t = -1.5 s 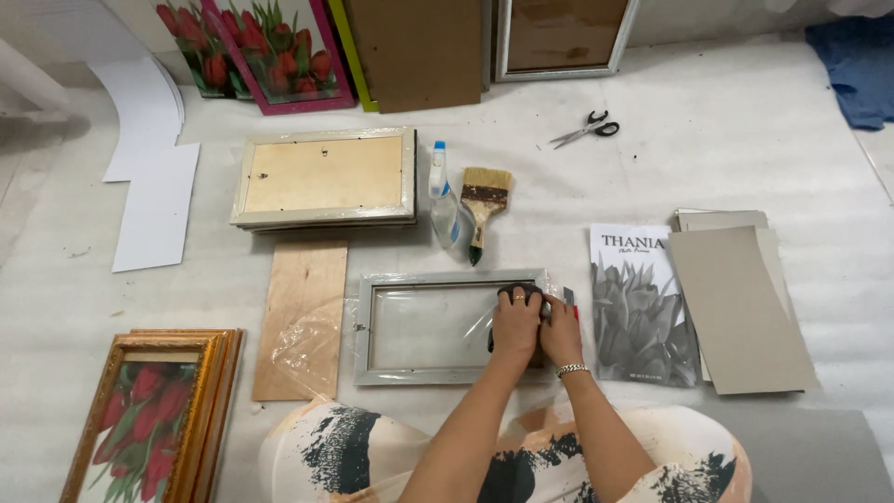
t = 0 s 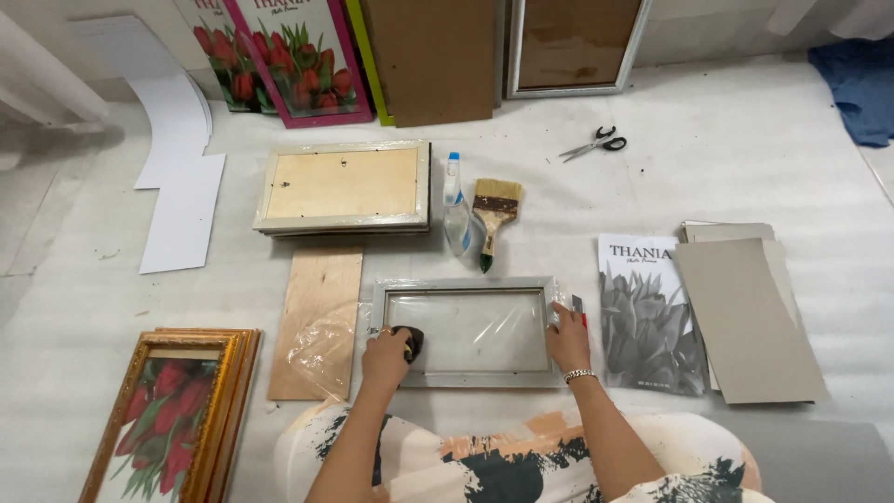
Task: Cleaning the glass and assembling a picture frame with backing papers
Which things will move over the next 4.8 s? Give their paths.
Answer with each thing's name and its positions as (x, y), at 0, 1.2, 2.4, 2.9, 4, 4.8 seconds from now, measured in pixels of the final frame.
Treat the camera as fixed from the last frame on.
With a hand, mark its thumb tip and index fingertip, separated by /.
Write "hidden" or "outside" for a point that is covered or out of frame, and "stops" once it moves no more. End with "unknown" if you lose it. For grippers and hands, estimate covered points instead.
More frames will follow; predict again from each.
black and yellow cleaning cloth: (405, 344) (428, 355) (496, 345) (454, 333) (424, 305) (494, 307)
left hand: (400, 358)/(407, 339) (423, 362)/(431, 343) (494, 354)/(498, 337) (452, 348)/(459, 327) (425, 314)/(432, 299) (508, 308)/(507, 301)

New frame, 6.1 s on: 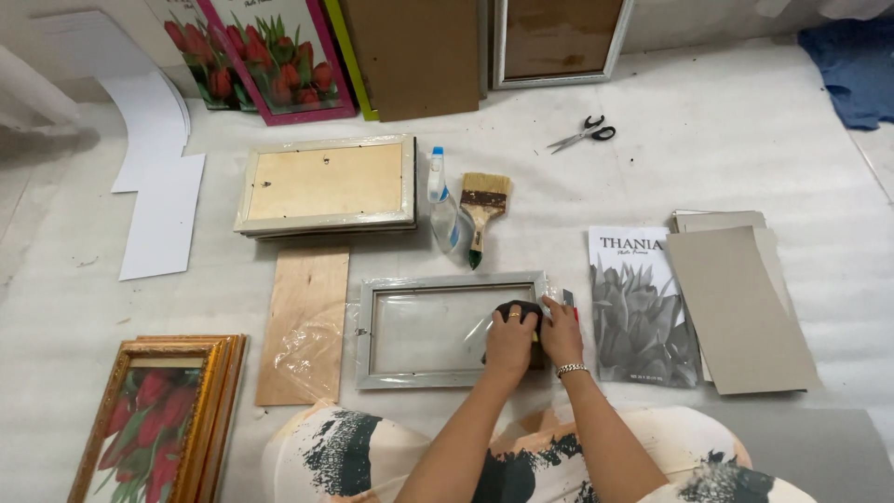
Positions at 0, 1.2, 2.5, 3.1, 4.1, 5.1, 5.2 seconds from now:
black and yellow cleaning cloth: (518, 319) (461, 334) (407, 346) (490, 353) (469, 344) (446, 308) (408, 309)
left hand: (525, 333)/(530, 319) (454, 348)/(465, 330) (398, 355)/(408, 339) (478, 360)/(495, 345) (460, 355)/(473, 337) (456, 313)/(459, 298) (415, 313)/(419, 300)

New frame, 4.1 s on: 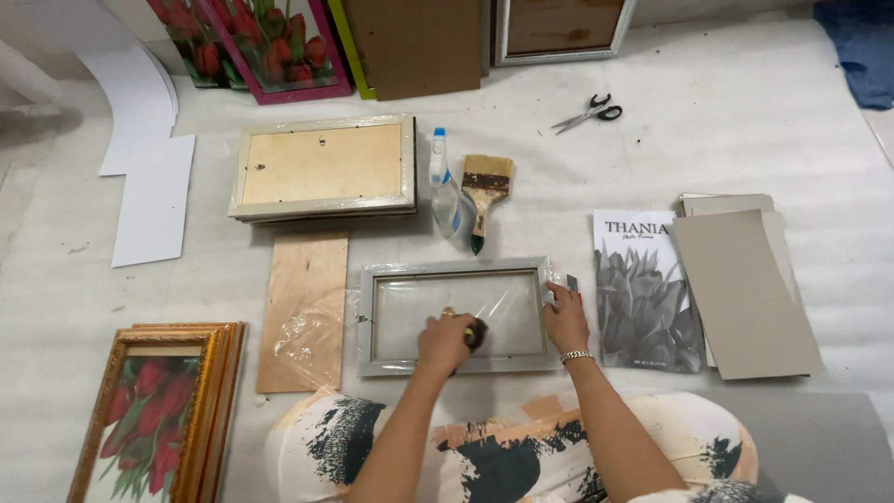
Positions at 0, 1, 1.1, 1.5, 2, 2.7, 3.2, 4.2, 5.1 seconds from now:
black and yellow cleaning cloth: (468, 334) (445, 298) (406, 300) (431, 298) (510, 299) (453, 312) (438, 322) (462, 343) (516, 310)
left hand: (459, 345)/(473, 327) (455, 303)/(458, 288) (413, 303)/(416, 290) (444, 290)/(445, 287) (522, 297)/(528, 288) (465, 317)/(463, 304) (434, 333)/(441, 316) (455, 351)/(461, 334) (526, 307)/(530, 299)

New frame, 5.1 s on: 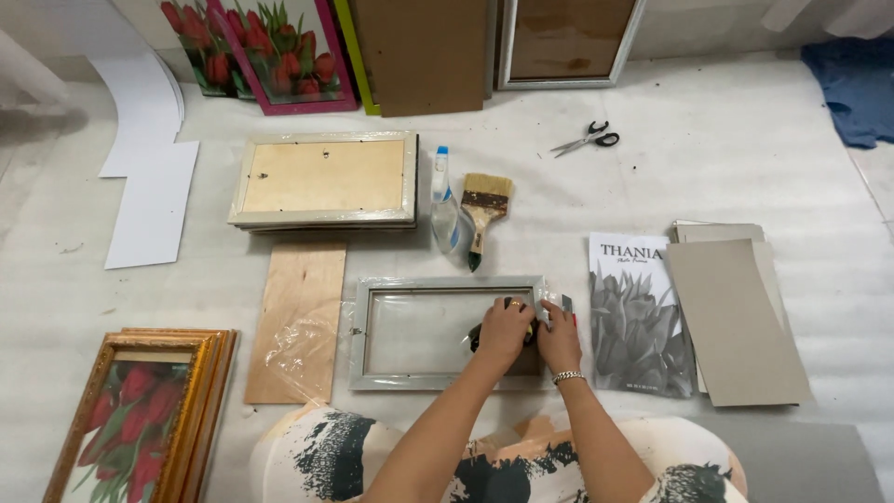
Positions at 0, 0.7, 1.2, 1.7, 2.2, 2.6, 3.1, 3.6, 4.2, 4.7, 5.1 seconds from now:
black and yellow cleaning cloth: (511, 326) (500, 344) (505, 344) (480, 303) (454, 359) (442, 312) (426, 343) (404, 361) (397, 302) (394, 353) (402, 310)
left hand: (520, 322)/(525, 315) (497, 349)/(503, 343) (498, 349)/(505, 342) (472, 310)/(480, 299) (440, 367)/(453, 355) (429, 321)/(442, 308) (411, 345)/(428, 331) (393, 362)/(407, 347) (383, 305)/(395, 290) (378, 354)/(395, 339) (393, 309)/(401, 300)

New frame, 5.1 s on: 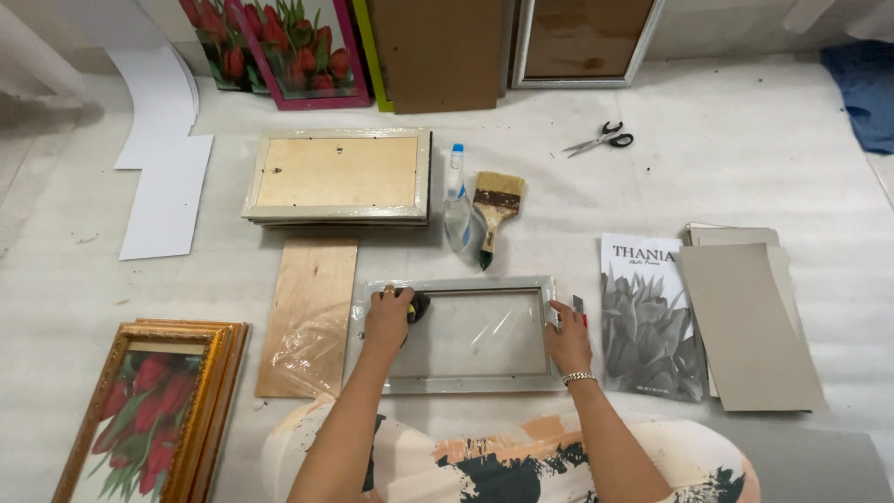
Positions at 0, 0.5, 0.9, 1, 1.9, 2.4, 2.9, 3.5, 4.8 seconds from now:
black and yellow cleaning cloth: (411, 306) (438, 332) (446, 310) (466, 344) (516, 367) (520, 309) (458, 335) (491, 328) (534, 245)
grayscale THANIA tulip paper sheet: (651, 316) (651, 316) (651, 316) (651, 316) (651, 316) (651, 316) (651, 316) (651, 316) (639, 300)
left hand: (401, 305)/(410, 296) (426, 333)/(438, 316) (439, 318)/(450, 301) (457, 349)/(469, 336) (502, 372)/(517, 356) (520, 314)/(527, 300) (449, 346)/(464, 328) (482, 332)/(489, 310) (457, 354)/(459, 325)
right hand: (548, 327)/(551, 305) (545, 327)/(549, 305) (546, 327)/(550, 304) (546, 327)/(549, 304) (547, 327)/(551, 305) (548, 326)/(551, 303) (548, 332)/(548, 305) (551, 323)/(553, 302) (631, 309)/(637, 302)

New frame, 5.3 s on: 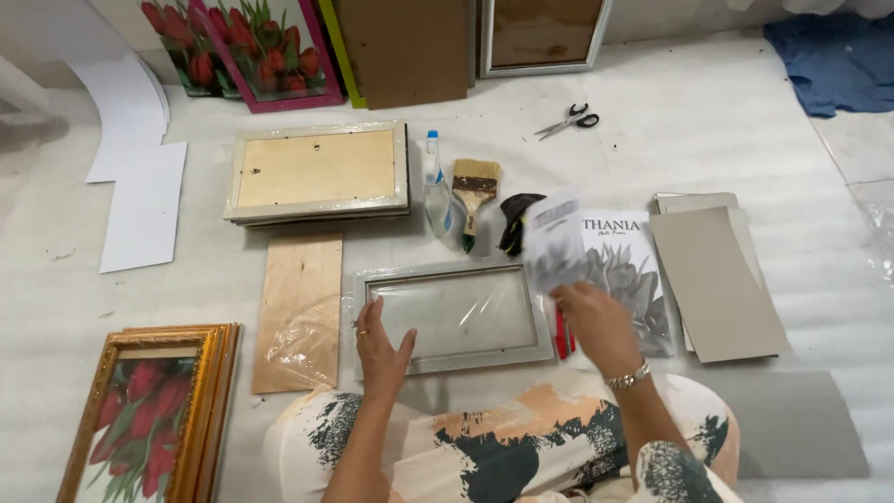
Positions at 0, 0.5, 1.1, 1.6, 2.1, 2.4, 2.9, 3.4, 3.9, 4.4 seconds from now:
grayscale THANIA tulip paper sheet: (559, 258) (457, 345) (461, 328) (462, 318) stops
clear plastic wrap: (304, 342) (304, 342) (304, 342) (304, 342) (304, 342) (304, 342) (304, 342) (304, 342) (310, 352) (376, 286)
left hand: (413, 334)/(383, 299) (413, 347)/(409, 332) (399, 336)/(392, 333) (401, 342)/(386, 315) (409, 344)/(399, 317) (409, 341)/(396, 318) (405, 341)/(396, 313) (348, 320)/(331, 307) (297, 346)/(290, 343) (392, 295)/(379, 302)
right hand: (567, 307)/(557, 297) (517, 345)/(507, 332) (528, 327)/(537, 306) (532, 308)/(528, 288) (524, 308)/(521, 295) (516, 324)/(515, 295) (514, 330)/(514, 296) (517, 311)/(527, 286) (522, 309)/(533, 292) (525, 308)/(527, 295)

